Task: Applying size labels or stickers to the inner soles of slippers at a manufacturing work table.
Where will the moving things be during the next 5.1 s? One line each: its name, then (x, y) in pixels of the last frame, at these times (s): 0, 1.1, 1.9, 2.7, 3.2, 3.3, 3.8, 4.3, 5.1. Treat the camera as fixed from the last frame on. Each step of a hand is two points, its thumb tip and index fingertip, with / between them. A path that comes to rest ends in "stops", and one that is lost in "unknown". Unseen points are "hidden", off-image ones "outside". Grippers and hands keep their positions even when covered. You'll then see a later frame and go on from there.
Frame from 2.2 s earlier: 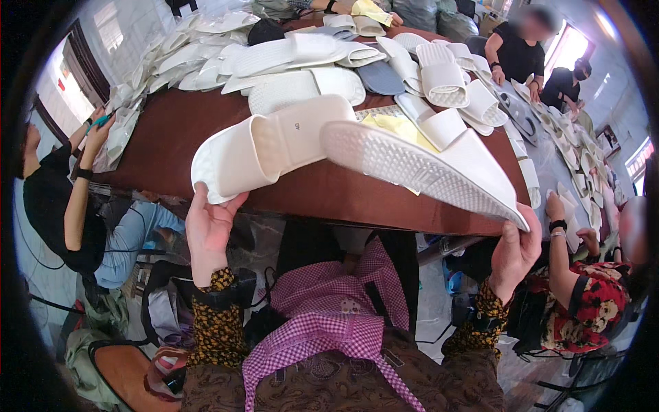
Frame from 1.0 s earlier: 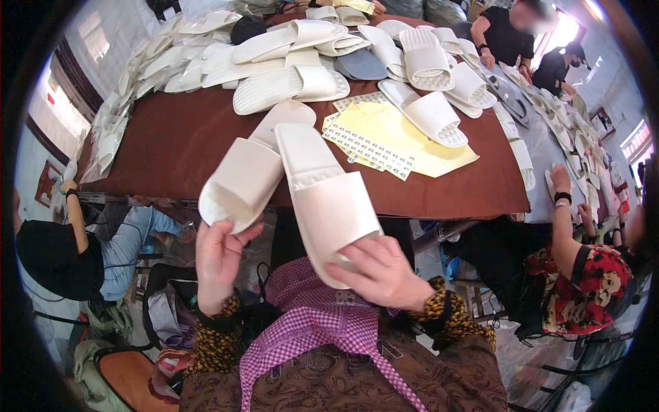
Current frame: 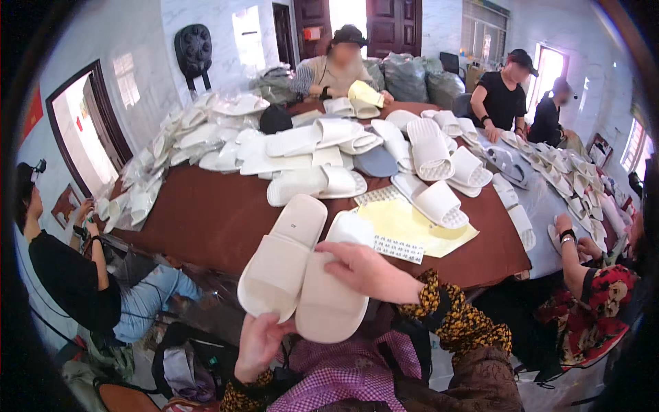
white slipper with size 40 sticker: (282, 257) (306, 246) (375, 241) (327, 214) (332, 219) (333, 219) (337, 213) stops
white slide slipper: (336, 283) (361, 313) (339, 329) (278, 256) (280, 254) (279, 246) (285, 233) stops
left hand: (275, 313)/(276, 287) (251, 330)/(247, 290) (247, 310)/(264, 295) (245, 247)/(254, 236) (241, 237)/(239, 227) (247, 229)/(243, 218) (254, 215)/(244, 207) (255, 224)/(248, 207) (252, 231)/(249, 219)
right hand: (330, 267)/(319, 246) (365, 306)/(359, 272) (377, 301)/(367, 281) (288, 230)/(284, 207) (288, 232)/(288, 229) (285, 224)/(287, 224) (315, 247)/(307, 230) (511, 148)/(502, 138) (358, 173)/(348, 159)

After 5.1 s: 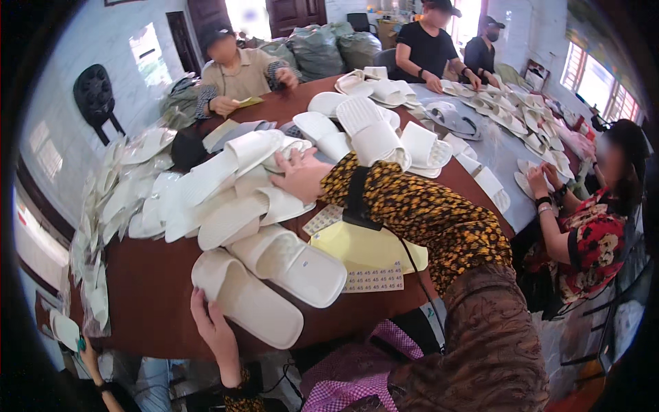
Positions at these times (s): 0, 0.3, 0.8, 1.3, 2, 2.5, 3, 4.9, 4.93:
nested pair of white slippers: (288, 152) (297, 149) (310, 134) (300, 129) (300, 130) hidden hidden hidden hidden
nested pair of white slippers: (229, 165) (229, 165) (229, 165) (229, 165) (249, 158) (298, 132) (304, 128) stops
nested pair of white slippers: (253, 212) (253, 212) (253, 212) (253, 212) (253, 212) (253, 212) (253, 212) (310, 169) (311, 169)
white slipper with textured insole: hidden hidden (222, 215) (222, 215) (222, 215) (222, 215) (222, 215) (224, 190) (224, 191)
white slide slipper: hidden hidden (231, 239) (231, 239) (231, 239) (231, 239) (231, 239) (239, 197) (239, 197)
left hand: (210, 305)/(200, 291) (207, 306)/(198, 293) (210, 307)/(199, 292) (212, 306)/(201, 292) (212, 305)/(200, 291) (211, 304)/(199, 290) (213, 303)/(200, 289) (216, 211)/(212, 207) (218, 214)/(214, 208)
right hand: (296, 191)/(278, 176) (294, 179)/(290, 165) (333, 160)/(321, 147) (360, 149)/(339, 131) (301, 203)/(271, 169) (330, 161)/(319, 135) (331, 160)/(316, 139) (327, 161)/(319, 156) (329, 165)/(319, 159)

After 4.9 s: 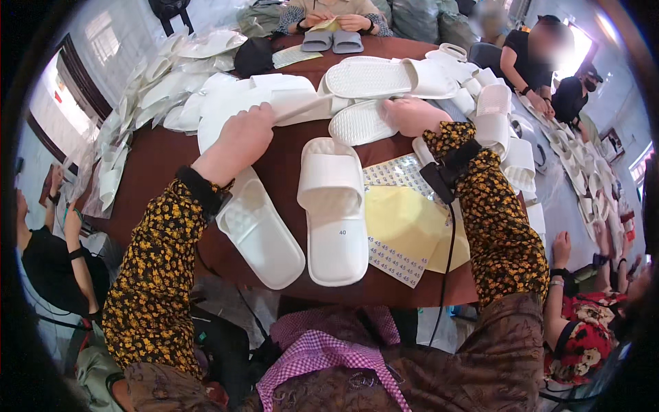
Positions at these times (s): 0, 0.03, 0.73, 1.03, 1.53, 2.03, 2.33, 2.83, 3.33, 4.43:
nested pair of white slippers: (378, 121) (379, 121) (387, 115) (389, 141) stops
white slipper with textured insole: (280, 107) (280, 108) (282, 128) (272, 132) stops
white slide slipper: (293, 119) (294, 120) (289, 143) (262, 163) stops
left hand: (264, 126)/(261, 120) (265, 129)/(262, 122) (269, 148)/(263, 125) (310, 234)/(311, 198) (331, 286)/(337, 259) (355, 289)/(356, 257) (404, 294)/(413, 265) stops
right hand: (398, 120)/(391, 111) (399, 125)/(390, 115) (377, 128)/(370, 116) (391, 136)/(387, 123) (412, 240)/(401, 235) (441, 252)/(435, 244) (431, 260)/(427, 248) stops

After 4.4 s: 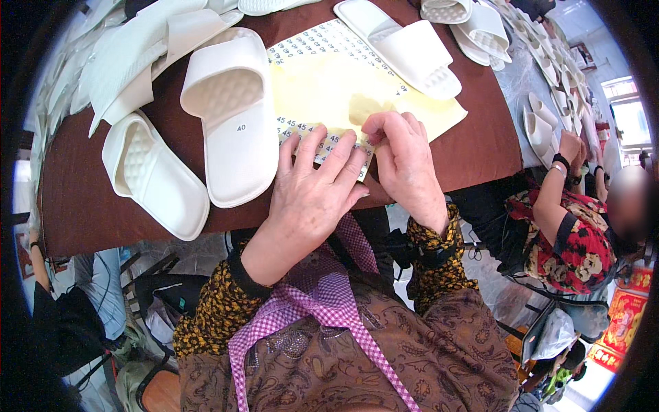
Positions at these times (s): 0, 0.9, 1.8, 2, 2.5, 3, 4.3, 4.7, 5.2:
left hand: (355, 191)/(360, 152) (356, 191)/(358, 154) (356, 180)/(355, 155) (355, 180)/(355, 156) (355, 180)/(355, 156) (355, 180)/(355, 156) (212, 222)/(182, 205) (214, 224)/(184, 204) (209, 222)/(171, 188)
right hand: (383, 144)/(372, 130) (386, 145)/(374, 132) (383, 147)/(372, 136) (383, 143)/(375, 132) (375, 143)/(370, 130) (383, 143)/(375, 130) (181, 184)/(163, 187) (178, 172)/(166, 170) (188, 175)/(180, 168)

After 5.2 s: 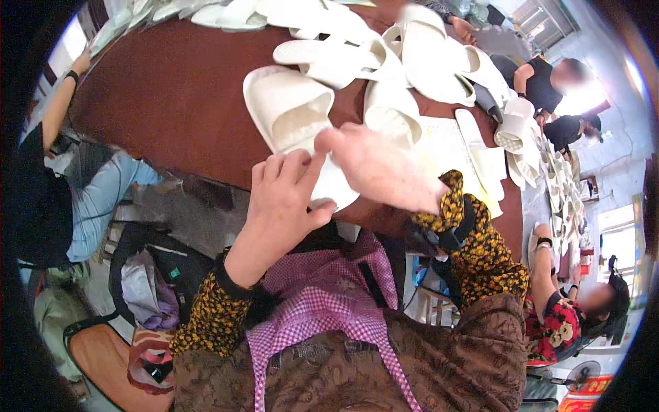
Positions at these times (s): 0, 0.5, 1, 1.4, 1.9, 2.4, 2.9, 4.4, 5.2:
white slipper with size 40 sticker: (392, 118) (392, 118) (393, 146) (393, 178) (381, 192) (378, 189) (427, 198) (392, 225) (501, 218)
white slide slipper: (297, 132) (297, 132) (297, 132) (297, 132) (297, 132) (297, 132) (291, 132) (312, 177) (478, 162)
small size 45 sticker: hidden hidden hidden hidden hidden (317, 151) (299, 143) hidden hidden
left hand: (324, 206)/(320, 157) (324, 207)/(322, 162) (326, 206)/(323, 163) (328, 198)/(322, 156) (329, 191)/(322, 152) (281, 151)/(283, 128) (263, 84)/(254, 70) (286, 182)/(282, 167) (411, 229)/(439, 200)
right hand: (343, 157)/(336, 147) (399, 118)/(397, 102) (413, 124)/(409, 103) (416, 148)/(414, 128) (405, 175)/(415, 156) (401, 150)/(407, 124) (460, 183)/(457, 175) (397, 251)/(390, 248) (506, 254)/(500, 254)

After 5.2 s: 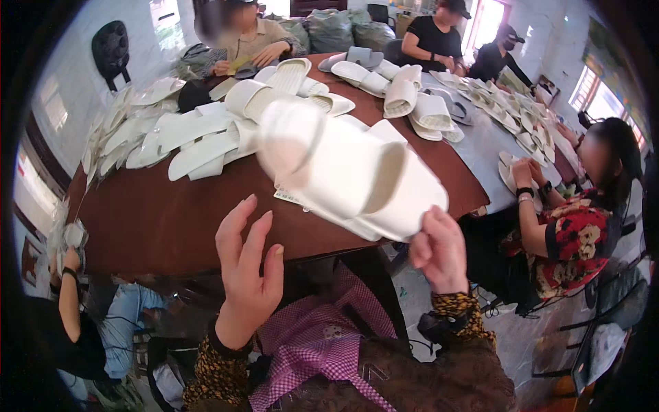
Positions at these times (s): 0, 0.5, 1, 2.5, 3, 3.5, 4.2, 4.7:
white slipper with size 40 sticker: (376, 185) (446, 94) (421, 116) stops
white slide slipper: (309, 160) (420, 106) (390, 111) stops
white slipper with textured insole: (214, 147) (214, 147) (214, 147) (220, 188) (213, 191) (225, 184) (294, 181) (318, 148)
white slide slipper: (211, 167) (211, 167) (211, 167) (211, 215) (205, 224) (219, 226) (170, 241) (207, 213)
left hand: (270, 246)/(265, 213) (270, 237)/(265, 211) (202, 200)/(194, 184) (176, 228)/(179, 216) (167, 244)/(166, 227) (167, 254)/(158, 231) (105, 254)/(110, 241) (181, 169)/(176, 169)
right hand: (427, 211)/(421, 216) (480, 129)/(475, 130) (443, 136)/(440, 129) (279, 175)/(282, 164) (278, 167)/(277, 161) (308, 154)/(303, 151) (364, 162)/(355, 151) (389, 147)/(380, 138)

